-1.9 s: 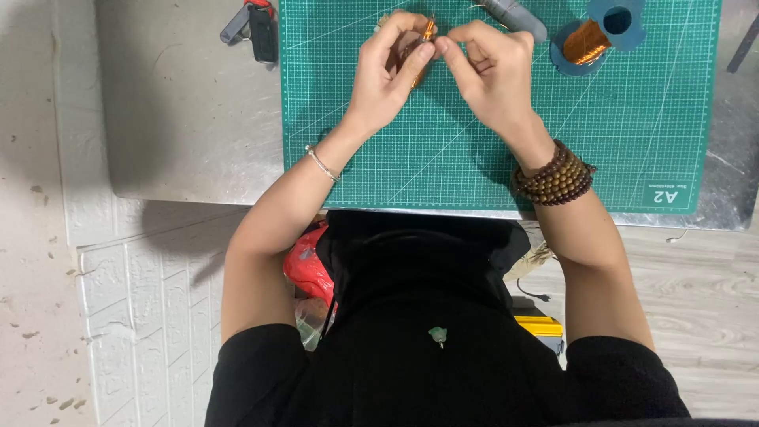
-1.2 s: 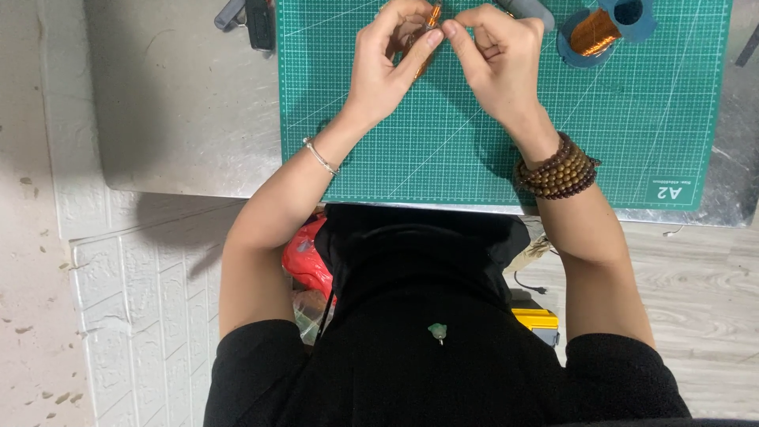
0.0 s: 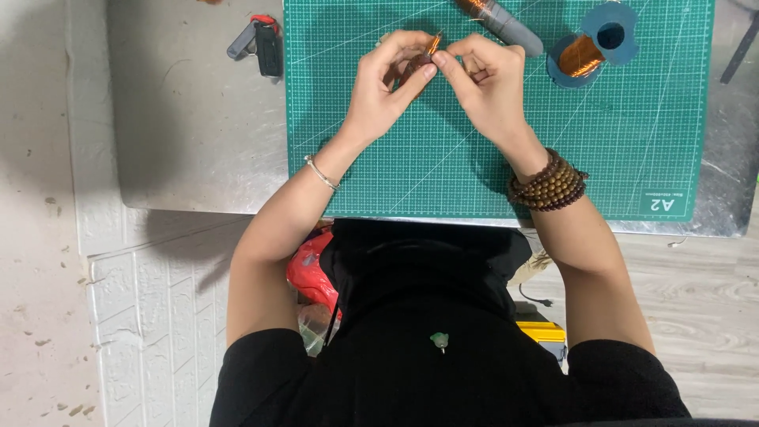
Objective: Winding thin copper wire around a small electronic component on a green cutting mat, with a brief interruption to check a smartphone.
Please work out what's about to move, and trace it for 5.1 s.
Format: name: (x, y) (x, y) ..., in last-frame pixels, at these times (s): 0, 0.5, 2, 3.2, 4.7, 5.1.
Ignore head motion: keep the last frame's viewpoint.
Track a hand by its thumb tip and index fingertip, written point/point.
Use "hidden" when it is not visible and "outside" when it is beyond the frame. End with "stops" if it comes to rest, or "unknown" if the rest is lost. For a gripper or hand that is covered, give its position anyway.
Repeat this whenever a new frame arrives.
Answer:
copper wire-wound coil component: (421, 63) (421, 63) (427, 66) (420, 68) (420, 83) (417, 84)
left hand: (434, 67)/(435, 45) (429, 62)/(435, 43) (433, 67)/(444, 43) (429, 68)/(427, 67) (432, 70)/(434, 51) (430, 72)/(421, 63)
right hand: (435, 55)/(440, 67) (432, 56)/(437, 68) (439, 56)/(447, 78) (437, 60)/(447, 84) (441, 59)/(446, 74) (439, 59)/(448, 74)

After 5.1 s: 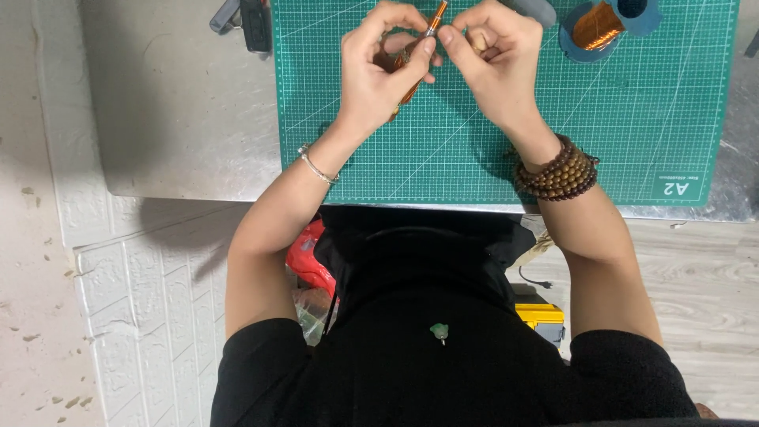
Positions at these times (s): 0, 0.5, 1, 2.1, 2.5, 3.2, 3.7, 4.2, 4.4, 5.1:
copper wire-wound coil component: (419, 57) (415, 64) (420, 58) (422, 60) (422, 60) (428, 32) (422, 39) (422, 45) (421, 42) (427, 38)
left hand: (433, 42)/(422, 32) (434, 44)/(424, 31) (438, 43)/(430, 26) (434, 37)/(437, 26) (436, 39)/(445, 29) (432, 20)/(442, 9) (429, 20)/(440, 14) (428, 19)/(440, 15) (429, 13)/(441, 9) (432, 22)/(443, 13)
right hand: (442, 28)/(453, 45) (443, 30)/(453, 51) (444, 29)/(452, 50) (436, 33)/(443, 54) (436, 29)/(440, 50) (439, 20)/(441, 11) (444, 27)/(444, 21) (444, 24)/(441, 19) (446, 21)/(443, 16) (448, 25)/(447, 17)

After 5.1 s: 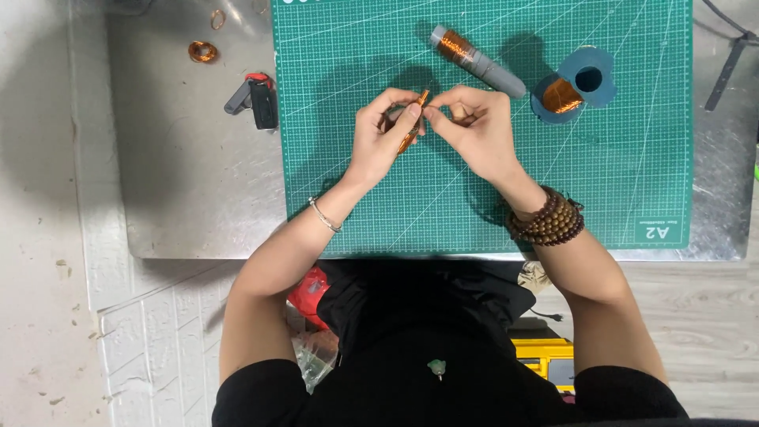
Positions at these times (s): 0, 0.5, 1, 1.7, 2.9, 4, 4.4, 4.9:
copper wire-wound coil component: (413, 122) (410, 125) (409, 129) (410, 128) (408, 131) (398, 118) (402, 112) (402, 108)
left hand: (416, 109)/(425, 102) (415, 110)/(424, 103) (417, 113)/(426, 106) (418, 113)/(424, 103) (420, 114)/(418, 103) (403, 104)/(411, 99) (406, 95)/(416, 90) (407, 92)/(416, 87)
right hand: (429, 112)/(428, 107) (430, 107)/(425, 107) (430, 109)/(425, 107) (429, 108)/(425, 109) (423, 110)/(425, 115) (486, 290)/(484, 303) (509, 313)/(506, 318) (512, 311)/(511, 317)

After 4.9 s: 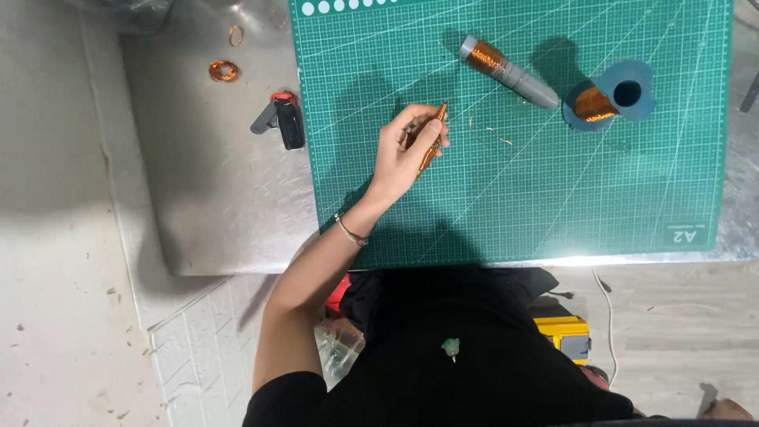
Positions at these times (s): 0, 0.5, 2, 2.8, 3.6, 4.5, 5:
copper wire-wound coil component: (433, 139) (431, 139) (433, 140) (436, 141) (442, 141) (443, 121) (438, 109)
left hand: (438, 124)/(446, 117) (438, 124)/(446, 117) (440, 126)/(448, 119) (441, 128)/(450, 119) (449, 132)/(454, 127) (450, 104)/(454, 102) (446, 103)/(447, 100)
right hand: (531, 306)/(529, 311) (536, 313)/(535, 318) (533, 312)/(533, 317) (529, 311)/(530, 317) (467, 122)/(470, 114) (454, 105)/(455, 115) (447, 98)/(451, 112)

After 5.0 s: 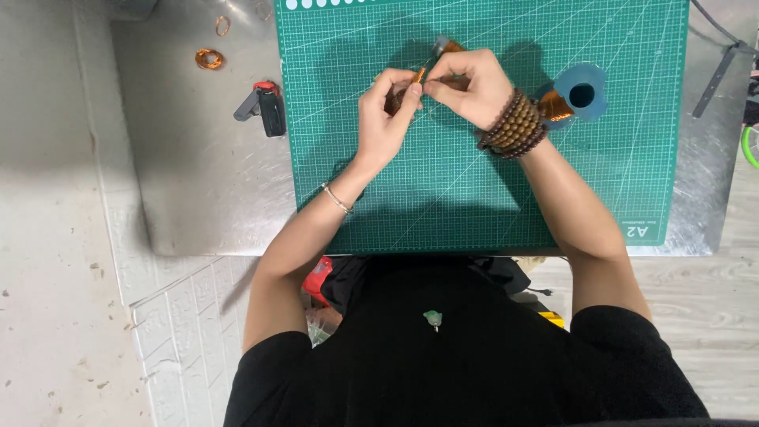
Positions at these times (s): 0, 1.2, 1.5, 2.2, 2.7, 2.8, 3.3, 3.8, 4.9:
copper wire-wound coil component: (413, 93) (401, 114) (406, 111) (403, 112) (396, 118) stops
left hand: (419, 86)/(420, 83) (410, 95)/(414, 81) (411, 97)/(419, 78) (403, 93)/(414, 80) (398, 99)/(398, 108) (399, 99)/(399, 108) (402, 102)/(405, 106) (406, 98)/(413, 100) (407, 102)/(400, 114)
right hand: (421, 83)/(425, 96) (416, 85)/(420, 88) (416, 85)/(421, 91) (412, 88)/(419, 94) (404, 105)/(409, 105) (405, 103)/(411, 104) (411, 101)/(416, 107) (416, 96)/(417, 101) (409, 106)/(413, 110)

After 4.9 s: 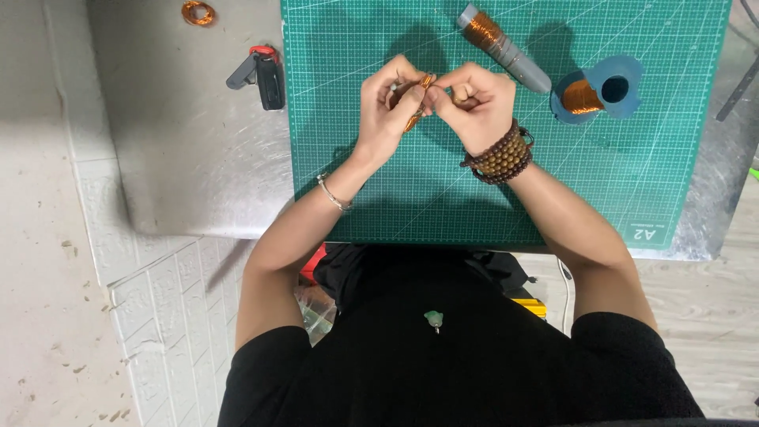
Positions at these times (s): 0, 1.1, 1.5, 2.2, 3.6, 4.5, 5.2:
copper wire-wound coil component: (419, 103) (420, 104) (421, 104) (422, 98) (423, 81) stops
left hand: (428, 84)/(419, 97) (430, 83)/(435, 85) (428, 80)/(442, 78) (432, 83)/(444, 63) (435, 85)/(441, 58) (434, 78)/(445, 53) (427, 73)/(443, 52)
right hand: (429, 88)/(432, 93) (434, 83)/(437, 90) (426, 81)/(429, 78) (437, 75)/(437, 70) (436, 71)/(438, 70) (443, 70)/(446, 68) (442, 67)/(441, 68)

